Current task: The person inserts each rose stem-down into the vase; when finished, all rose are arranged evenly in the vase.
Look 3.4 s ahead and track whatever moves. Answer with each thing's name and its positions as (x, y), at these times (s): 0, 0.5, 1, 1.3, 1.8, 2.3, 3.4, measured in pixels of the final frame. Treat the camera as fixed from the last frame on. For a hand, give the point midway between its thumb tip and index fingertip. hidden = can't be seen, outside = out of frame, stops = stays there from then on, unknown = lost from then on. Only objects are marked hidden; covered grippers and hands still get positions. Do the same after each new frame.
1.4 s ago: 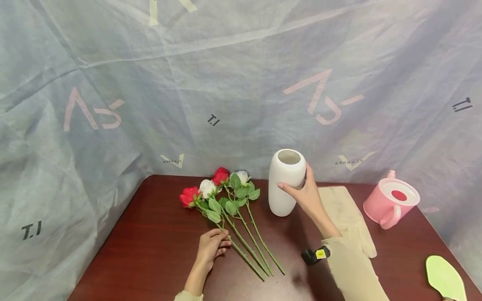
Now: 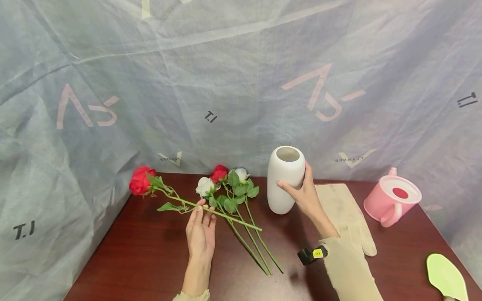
red rose: (182, 201) (172, 176) (190, 144) (211, 136) (235, 118) (234, 119) (259, 123)
left hand: (205, 202) (210, 171) (233, 145) (249, 144) (267, 139) (261, 137) (275, 141)

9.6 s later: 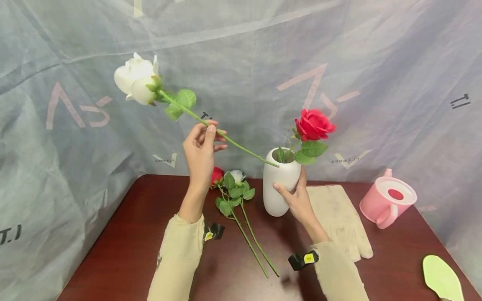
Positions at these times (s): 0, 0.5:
white rose: (191, 113) (245, 92)
left hand: (218, 125) (262, 112)

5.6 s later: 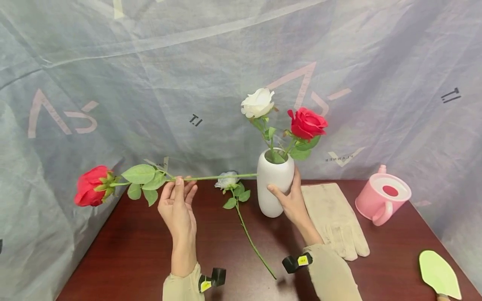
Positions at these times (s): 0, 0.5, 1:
red rose: (160, 180) (163, 158) (183, 136)
left hand: (184, 180) (199, 157) (220, 144)

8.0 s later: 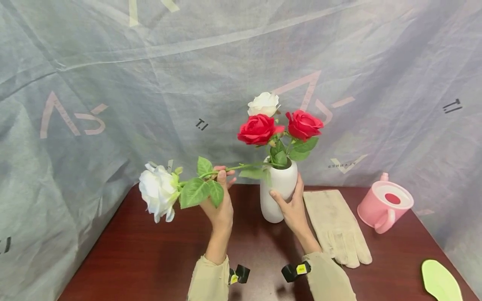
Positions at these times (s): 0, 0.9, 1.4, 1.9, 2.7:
pale blue-white rose: (212, 174) (220, 159) (226, 152) (228, 148) (228, 148)
left hand: (225, 169) (243, 158) (248, 154) (255, 181) (222, 150)

